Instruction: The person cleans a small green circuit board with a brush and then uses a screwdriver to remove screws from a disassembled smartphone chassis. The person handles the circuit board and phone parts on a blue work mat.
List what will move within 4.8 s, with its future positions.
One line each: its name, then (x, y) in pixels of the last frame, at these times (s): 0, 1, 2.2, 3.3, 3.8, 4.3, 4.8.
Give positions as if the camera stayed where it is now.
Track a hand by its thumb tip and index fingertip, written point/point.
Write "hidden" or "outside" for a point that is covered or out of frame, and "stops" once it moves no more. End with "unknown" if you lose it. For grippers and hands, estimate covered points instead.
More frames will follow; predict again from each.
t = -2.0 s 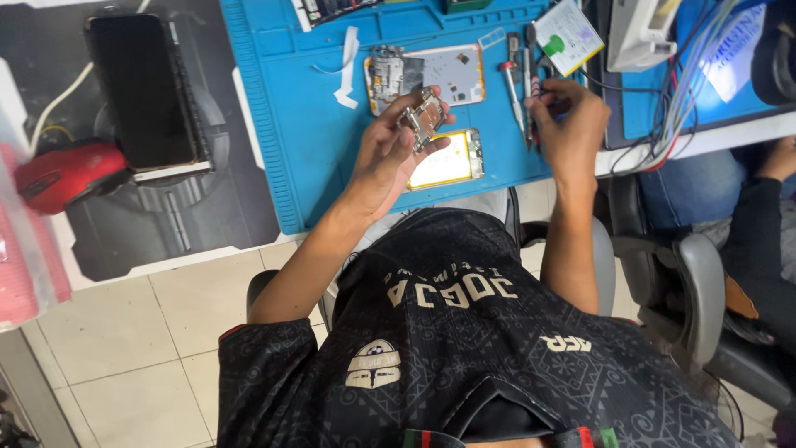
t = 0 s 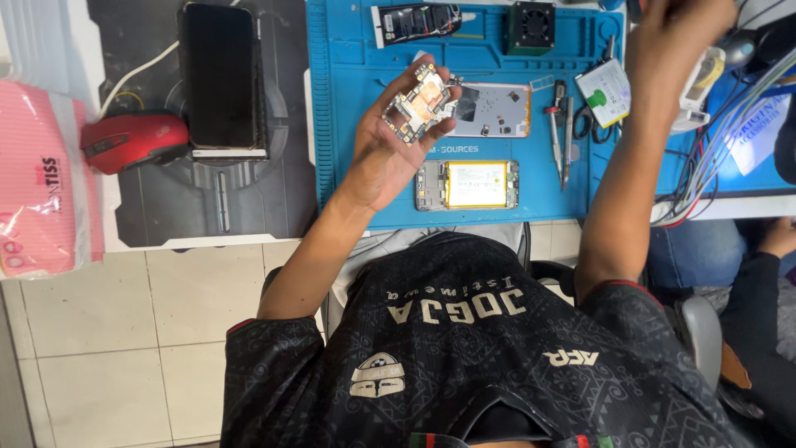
small phone circuit board: (419, 103) (428, 110) (444, 127) (443, 126) (444, 125) (435, 119) (425, 117)
small grey cleaning brush: hidden (443, 154) (482, 116) (471, 126) (458, 144) (443, 164) (455, 177)
left hand: (382, 129)/(422, 66) (387, 144)/(424, 61) (410, 157)/(449, 95) (409, 160)/(461, 102) (408, 158)/(462, 100) (396, 158)/(443, 95) (385, 156)/(442, 91)

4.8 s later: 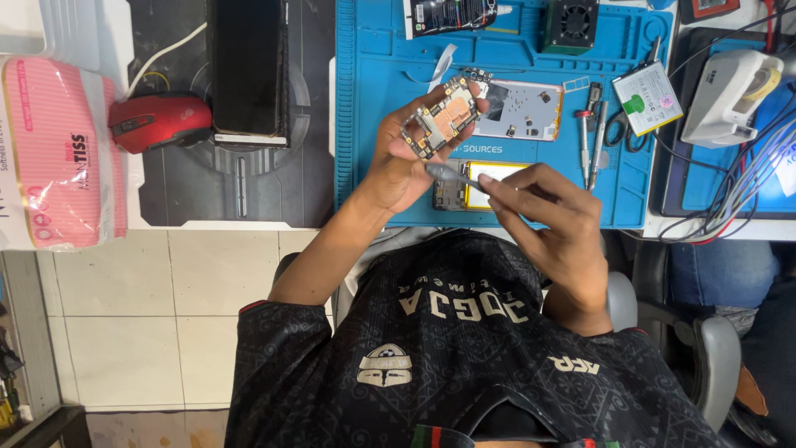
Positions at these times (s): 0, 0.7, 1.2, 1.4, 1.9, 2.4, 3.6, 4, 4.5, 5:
small phone circuit board: (442, 119) (440, 123) (443, 129) (444, 130) (448, 136) (458, 139) (457, 145) (464, 172) (462, 160) (467, 155)
small grey cleaning brush: (468, 182) (494, 162) (467, 168) (487, 151) (482, 150) (451, 166) (513, 131) (537, 126) (557, 115) (499, 147)
left hand: (399, 157)/(460, 93) (401, 157)/(459, 92) (399, 160)/(474, 107) (400, 158)/(474, 101) (407, 163)/(470, 104) (414, 174)/(463, 116) (420, 175)/(466, 121) (422, 194)/(478, 150) (422, 186)/(475, 143) (428, 184)/(480, 144)
right hand: (491, 204)/(483, 177) (506, 190)/(502, 164) (492, 192)/(487, 165) (496, 184)/(490, 161) (491, 185)/(486, 161) (473, 190)/(468, 163) (517, 170)/(518, 147) (537, 155)/(541, 133) (545, 151)/(552, 128) (518, 166)/(522, 148)

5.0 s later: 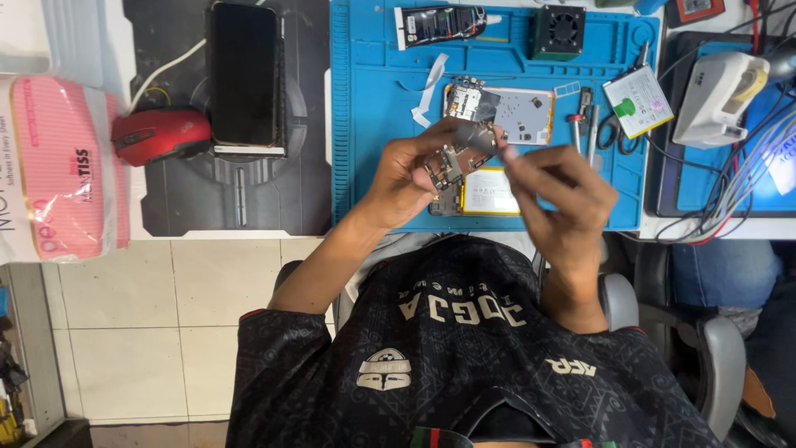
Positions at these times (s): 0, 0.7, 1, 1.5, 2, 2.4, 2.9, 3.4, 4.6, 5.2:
small phone circuit board: (460, 156) (460, 150) (458, 148) (454, 140) (448, 130) (449, 135) (451, 136) (448, 138) (461, 152) (460, 150)
left hand: (421, 185)/(473, 144) (420, 170)/(474, 132) (424, 171)/(476, 128) (417, 163)/(462, 116) (411, 151)/(452, 85) (412, 155)/(437, 75) (416, 162)/(456, 94) (414, 163)/(456, 106) (427, 174)/(465, 118) (428, 174)/(465, 115)

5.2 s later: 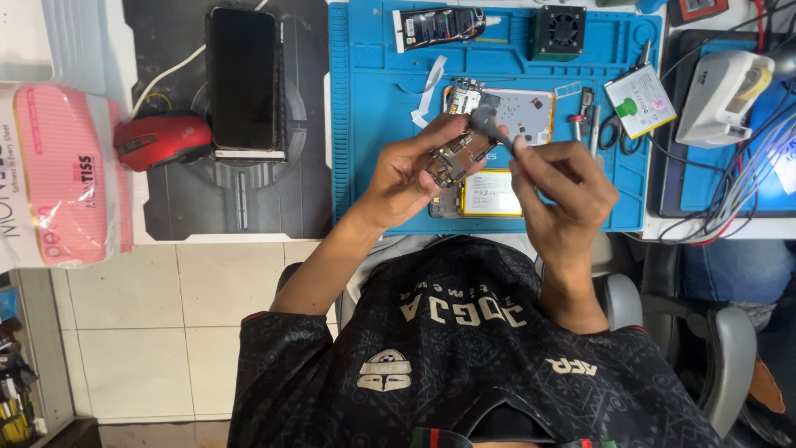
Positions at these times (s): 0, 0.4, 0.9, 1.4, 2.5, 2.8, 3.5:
small phone circuit board: (459, 153) (454, 143) (448, 132) (440, 128) (456, 143) (454, 143) (438, 127)
small grey cleaning brush: (502, 139) (479, 149) (450, 173) (446, 172) (470, 155) (470, 157) (491, 145)
left hand: (427, 177)/(463, 118) (423, 174)/(463, 110) (419, 167)/(449, 103) (404, 163)/(439, 100) (417, 174)/(461, 109) (416, 172)/(461, 106) (412, 158)/(440, 93)
right hand: (509, 166)/(515, 144) (487, 181)/(489, 158) (470, 195)/(465, 170) (466, 195)/(462, 169) (484, 181)/(484, 153) (485, 183)/(485, 155) (493, 179)/(496, 159)

